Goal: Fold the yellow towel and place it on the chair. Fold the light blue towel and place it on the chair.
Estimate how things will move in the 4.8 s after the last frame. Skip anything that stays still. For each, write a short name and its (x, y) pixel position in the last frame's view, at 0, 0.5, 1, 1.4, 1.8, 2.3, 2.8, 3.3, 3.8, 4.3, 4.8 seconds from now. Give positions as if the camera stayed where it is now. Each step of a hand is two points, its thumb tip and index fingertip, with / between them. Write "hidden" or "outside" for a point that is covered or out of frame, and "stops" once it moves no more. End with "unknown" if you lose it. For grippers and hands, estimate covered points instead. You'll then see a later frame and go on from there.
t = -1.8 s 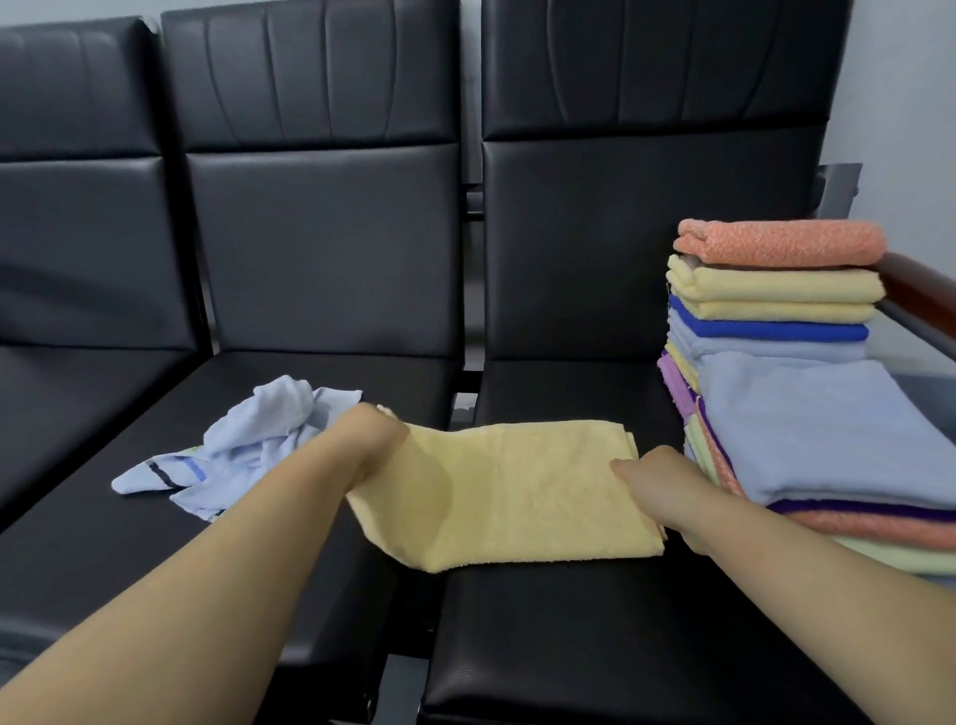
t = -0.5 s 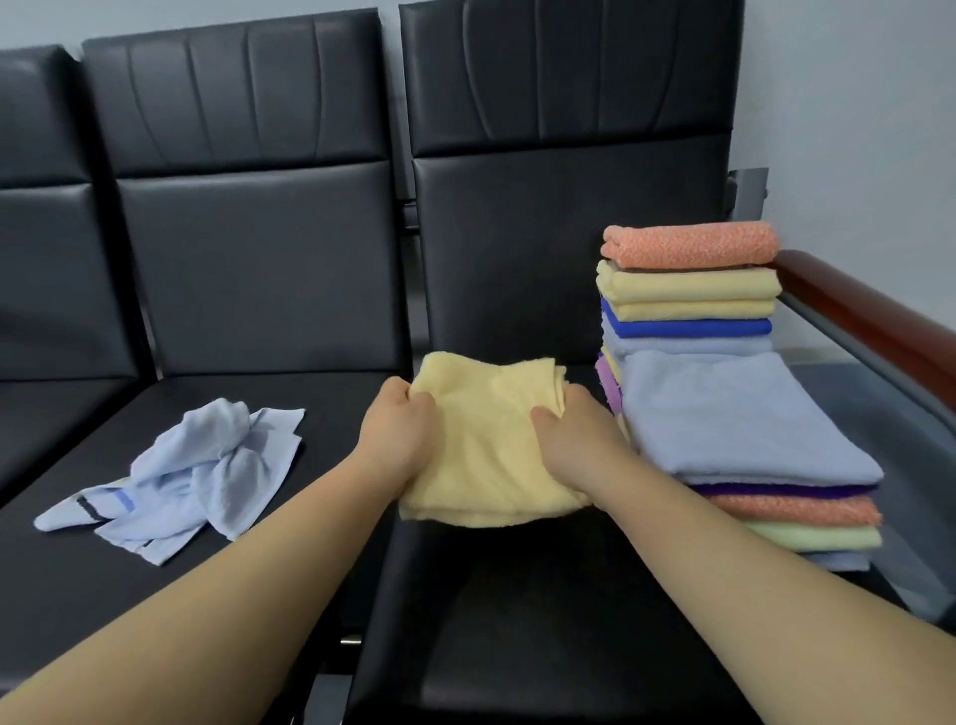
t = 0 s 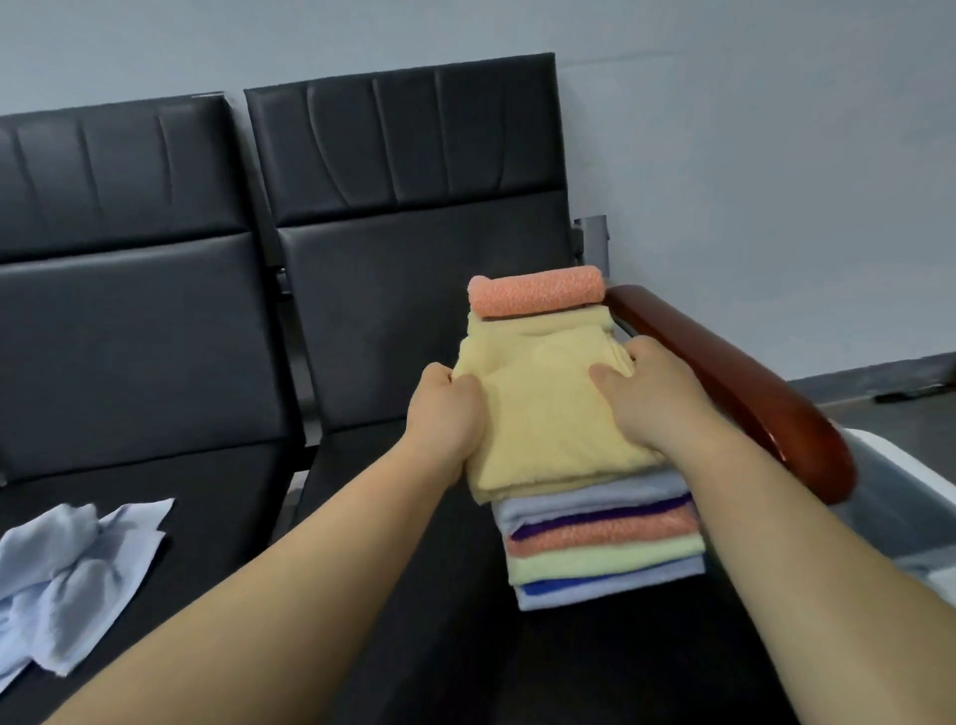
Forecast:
yellow towel: (550, 411) (552, 439) (578, 422) stops
light blue striped towel: (63, 580) (63, 580) (63, 580) (74, 570) (143, 566) (162, 541) (193, 535) (171, 561) (225, 582) (140, 475) (235, 343)
left hand: (460, 386)/(464, 390) (486, 418)/(471, 422) (193, 530)/(163, 522) (72, 590)/(66, 602) (87, 612)/(101, 596) (143, 587)/(146, 565) (159, 548)/(136, 558) outside/(12, 502) (104, 607)/(81, 611) outside outside/(8, 161)
right hand: (593, 358)/(606, 361) (600, 404)/(651, 381) (272, 550)/(299, 499) (140, 611)/(143, 563) (135, 600)/(146, 595) (162, 506)/(179, 528) (123, 482)/(128, 508) (87, 562)/(153, 553) (157, 583)/(181, 573) (111, 472)/(142, 457) (90, 191)/(96, 176)

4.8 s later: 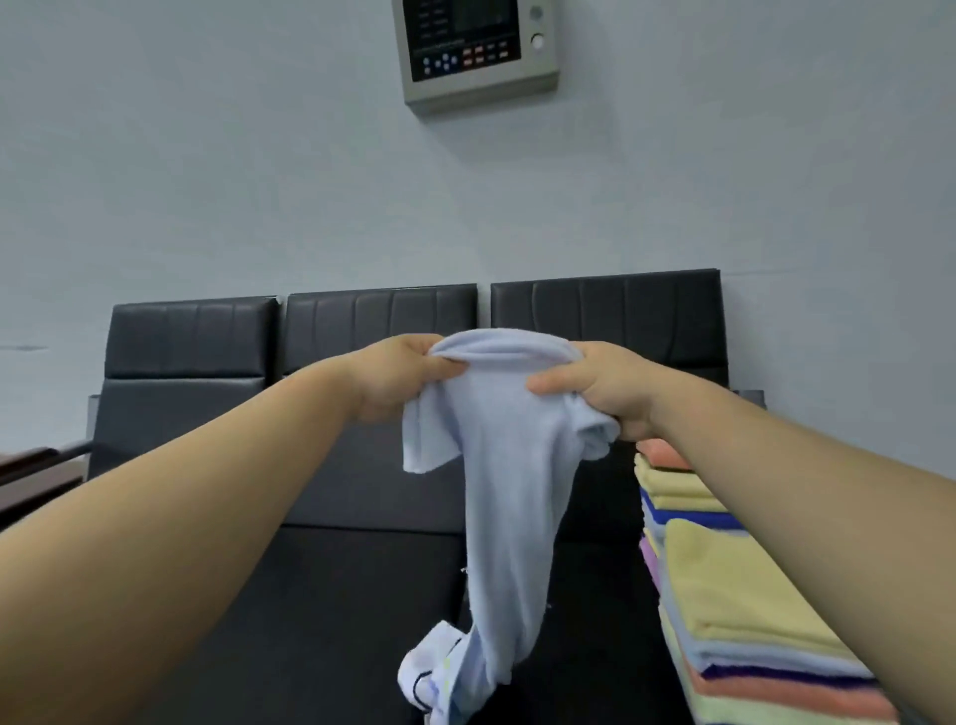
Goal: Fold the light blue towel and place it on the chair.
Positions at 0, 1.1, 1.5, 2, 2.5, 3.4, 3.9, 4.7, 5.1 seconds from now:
light blue striped towel: (511, 463) (556, 495) (566, 496) (538, 494) (506, 553) (528, 624) (531, 652) outside outside
left hand: (465, 367)/(477, 370) (502, 444)/(493, 432) (496, 360)/(512, 355) (475, 390)/(486, 393) (441, 486)/(436, 466) (482, 662)/(471, 639) (508, 640)/(485, 642) (506, 713)/outside (483, 649)/(471, 656)
right hand: (529, 394)/(518, 382) (586, 409)/(591, 405) (577, 475)/(568, 449) (570, 465)/(557, 443) (584, 503)/(592, 480) (602, 684)/(606, 651) (574, 649)/(585, 641) outside/(623, 717) (588, 657)/(591, 648)

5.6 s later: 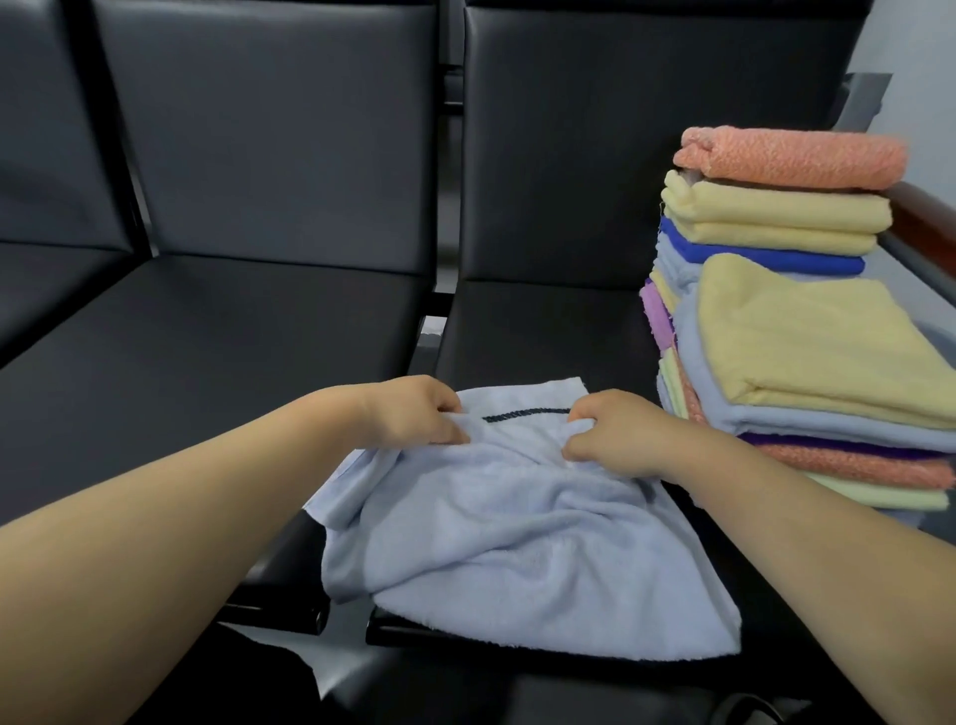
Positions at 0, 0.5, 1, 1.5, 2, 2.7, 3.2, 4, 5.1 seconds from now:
light blue striped towel: (523, 523) (522, 517) (523, 515) (518, 520) (512, 514) (506, 507) (500, 503) (482, 491) (404, 372)
left hand: (464, 437)/(445, 441) (450, 409)/(440, 410) (457, 410)/(451, 401) (464, 385)/(445, 403) (453, 378)/(443, 385) (450, 371)/(438, 377) (424, 384)/(408, 369) (306, 357)/(298, 344) (218, 351)/(221, 367)
right hand: (567, 448)/(573, 445) (568, 426)/(576, 412) (588, 405)/(572, 388) (581, 405)/(578, 406) (581, 368)/(573, 372) (570, 361)/(567, 359) (554, 370)/(558, 367) (564, 356)/(572, 356) (582, 330)/(572, 341)

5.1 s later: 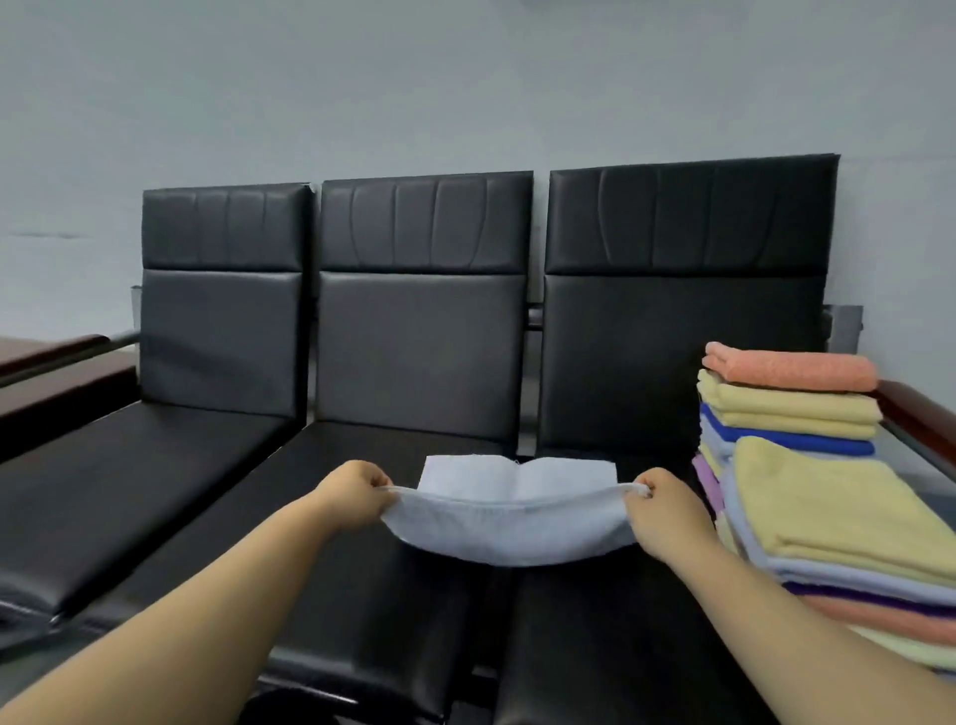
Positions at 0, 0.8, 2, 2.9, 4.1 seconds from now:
light blue striped towel: (511, 516) (506, 569) (509, 548) (576, 540) (843, 476)
left hand: (387, 494)/(388, 506) (384, 518)/(387, 529) (407, 521)/(402, 528) (534, 484)/(524, 487) (767, 434)/(754, 437)
right hand: (643, 489)/(636, 498) (621, 538)/(618, 545) (621, 502)/(635, 507) (621, 500)/(630, 531) (888, 450)/(942, 467)

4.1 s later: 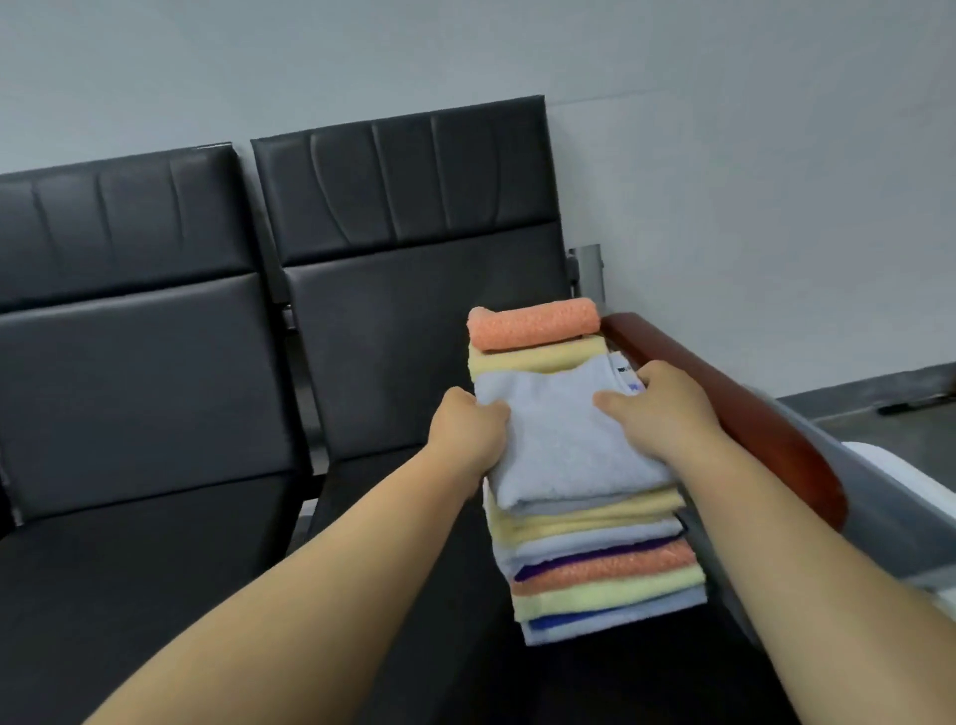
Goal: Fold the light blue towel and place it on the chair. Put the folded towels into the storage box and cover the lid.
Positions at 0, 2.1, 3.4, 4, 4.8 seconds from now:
yellow towel: (583, 519) (381, 522) (715, 263) (715, 494) hidden
light blue striped towel: (565, 433) (387, 452) (747, 213) (702, 454) (711, 424)
stack of folded towels with light blue top: (600, 568) (398, 520) (748, 275) (699, 483) (712, 425)
left hand: (496, 408)/(486, 414) (356, 448)/(337, 484) (711, 202)/(660, 255) (690, 444)/(658, 478) (697, 287)/(662, 312)
right hand: (597, 395)/(635, 402) (396, 430)/(436, 468) (771, 221)/(759, 246) (717, 448)/(721, 474) (727, 312)/(735, 318)

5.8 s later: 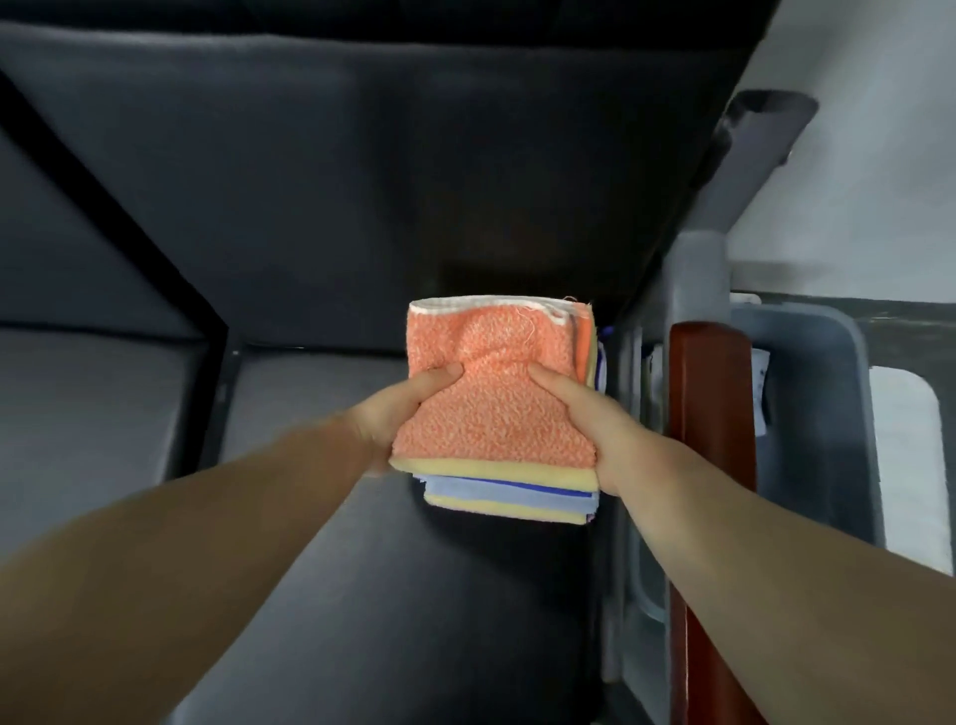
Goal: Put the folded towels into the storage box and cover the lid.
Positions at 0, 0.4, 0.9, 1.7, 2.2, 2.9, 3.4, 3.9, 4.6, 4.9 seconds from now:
stack of folded towels with orange top: (500, 407) (475, 414) (464, 417) (631, 290) outside (714, 485) (710, 484) (784, 493) stops
white plastic box lid: (908, 463) (908, 463) (908, 463) (908, 463) (908, 463) (908, 463) (908, 463) (908, 463) (800, 454) (854, 472)
left hand: (469, 372)/(473, 396) (450, 396)/(463, 409) (434, 400)/(454, 410) (635, 212)/(587, 250) outside (708, 474)/(693, 481) (721, 494)/(656, 478) (923, 526)/(901, 483) (842, 608)/(828, 570) outside/(935, 575)
right hand: (512, 370)/(531, 393) (497, 386)/(506, 401) (488, 390)/(492, 404) (729, 277)/(663, 294) outside (756, 478)/(737, 487) (761, 501)/(764, 512) outside (878, 610)/(862, 610) outside/(954, 606)

